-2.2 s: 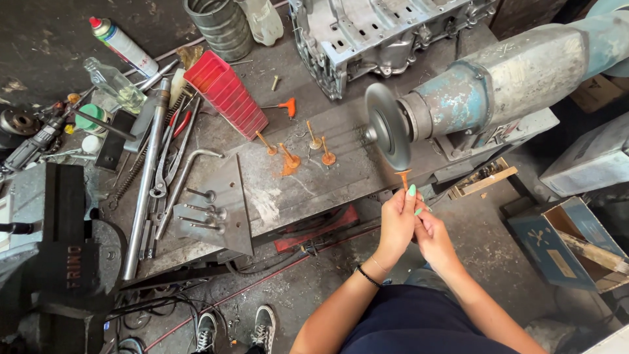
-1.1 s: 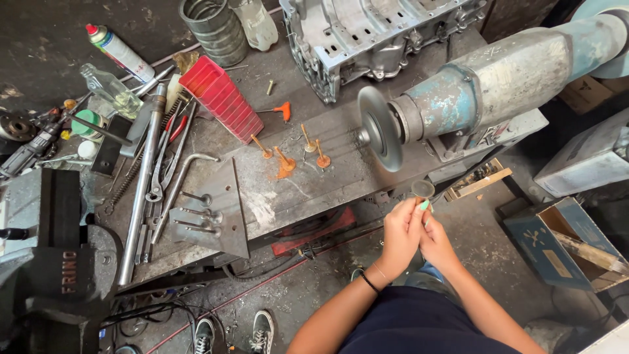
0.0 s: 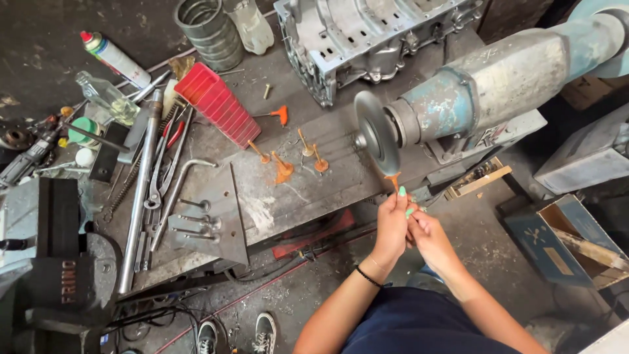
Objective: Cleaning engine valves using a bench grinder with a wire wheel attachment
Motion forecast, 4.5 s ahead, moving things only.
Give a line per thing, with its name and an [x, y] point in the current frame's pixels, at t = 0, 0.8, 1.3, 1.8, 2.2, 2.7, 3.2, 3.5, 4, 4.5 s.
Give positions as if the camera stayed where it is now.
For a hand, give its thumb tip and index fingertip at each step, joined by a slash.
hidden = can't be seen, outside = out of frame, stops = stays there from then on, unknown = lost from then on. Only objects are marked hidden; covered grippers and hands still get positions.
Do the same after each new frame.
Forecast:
rusty engine valve: [396, 186] [417, 201] [409, 185] [401, 186] [418, 196] [402, 200] [412, 174] stops
left hand: [403, 192]/[413, 200] [420, 213]/[413, 235] [410, 203]/[411, 197] [399, 197]/[401, 207] [413, 211]/[416, 210] [415, 199]/[427, 196] [430, 164]/[432, 151] [428, 161]/[429, 152] [428, 159]/[429, 155] [426, 164]/[424, 162]
right hand: [405, 219]/[403, 231] [415, 235]/[415, 243] [392, 233]/[389, 239] [381, 230]/[374, 234] [402, 234]/[393, 236] [431, 218]/[425, 208] [451, 162]/[434, 160] [446, 162]/[431, 161] [443, 161]/[437, 165] [438, 171]/[437, 179]

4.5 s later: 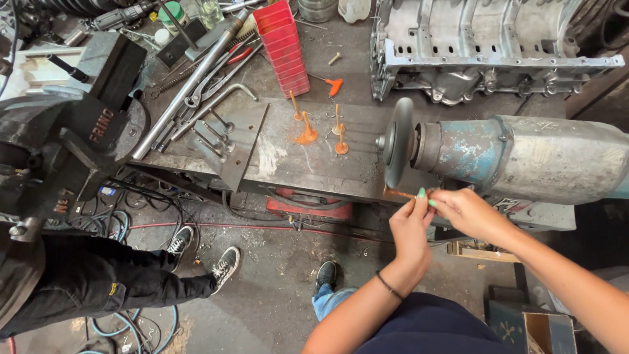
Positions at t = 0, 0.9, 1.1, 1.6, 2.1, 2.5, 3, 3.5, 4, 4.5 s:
rusty engine valve: [407, 196] [387, 199] [389, 194] [386, 193] [382, 199] [388, 193] [383, 192] [388, 194] [384, 199] [370, 205]
left hand: [426, 191]/[428, 190] [376, 210]/[373, 211] [376, 202]/[370, 206] [371, 195]/[371, 200] [371, 204]/[372, 205] [372, 197]/[370, 203] [374, 192]/[372, 203] [376, 196]/[375, 211] [370, 200]/[370, 211] [364, 211]/[369, 214]
right hand: [435, 204]/[430, 211] [355, 232]/[357, 222] [349, 218]/[353, 210] [349, 207]/[349, 203] [358, 207]/[357, 204] [353, 204]/[354, 201] [351, 204]/[349, 201] [358, 207]/[351, 208] [352, 211]/[349, 210] [353, 226]/[343, 227]

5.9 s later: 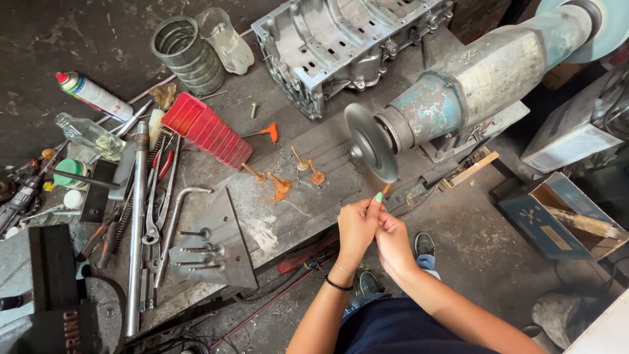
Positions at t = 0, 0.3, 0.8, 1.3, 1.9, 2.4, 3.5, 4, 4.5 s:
rusty engine valve: [384, 191] [389, 192] [389, 192] [386, 207] [408, 221] [417, 221] [405, 176] [400, 180] [396, 183]
left hand: [379, 198]/[384, 210] [385, 202]/[384, 204] [383, 202]/[389, 209] [377, 221]/[374, 214] [390, 227]/[389, 222] [405, 229]/[399, 224] [379, 185]/[383, 201] [373, 188]/[379, 209] [369, 190]/[378, 208]
right hand: [368, 222]/[364, 218] [368, 221]/[364, 217] [370, 222]/[368, 223] [363, 237]/[358, 231] [436, 231]/[438, 192] [433, 232]/[432, 201] [424, 168]/[415, 156] [419, 169]/[428, 174] [415, 166]/[425, 178]

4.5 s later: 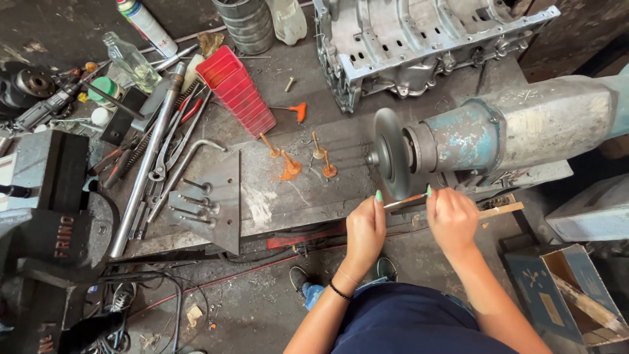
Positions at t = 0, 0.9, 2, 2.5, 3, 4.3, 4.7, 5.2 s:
rusty engine valve: [406, 201] [461, 249] [403, 204] [407, 204] [398, 204] [390, 254] [404, 241] [405, 205]
left hand: [377, 198]/[379, 220] [431, 249]/[416, 257] [377, 209]/[375, 213] [382, 211]/[380, 214] [375, 211]/[374, 212] [372, 268]/[357, 273] [378, 247]/[375, 242] [372, 207]/[373, 221]
right hand: [432, 190]/[438, 206] [574, 250]/[546, 266] [423, 207]/[426, 210] [431, 205]/[430, 206] [422, 203]/[422, 208] [427, 256]/[417, 250] [428, 251]/[429, 229] [436, 203]/[432, 200]

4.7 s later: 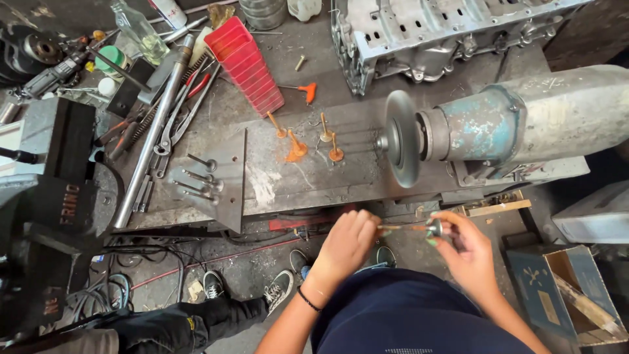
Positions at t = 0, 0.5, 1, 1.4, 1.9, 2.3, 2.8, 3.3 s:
rusty engine valve: [407, 227] [411, 191] [407, 187] [396, 190] [398, 190] [392, 190] [405, 188] [417, 186]
left hand: [380, 231]/[378, 227] [377, 191]/[377, 205] [371, 189]/[375, 208] [360, 189]/[365, 208] [363, 189]/[370, 208] [356, 190]/[364, 209] [369, 186]/[376, 206] [380, 184]/[386, 206]
right hand: [431, 239]/[434, 217] [443, 191]/[440, 188] [440, 184]/[439, 193] [430, 188]/[429, 198] [434, 186]/[433, 198] [427, 186]/[426, 199] [443, 187]/[441, 200] [455, 186]/[452, 200]

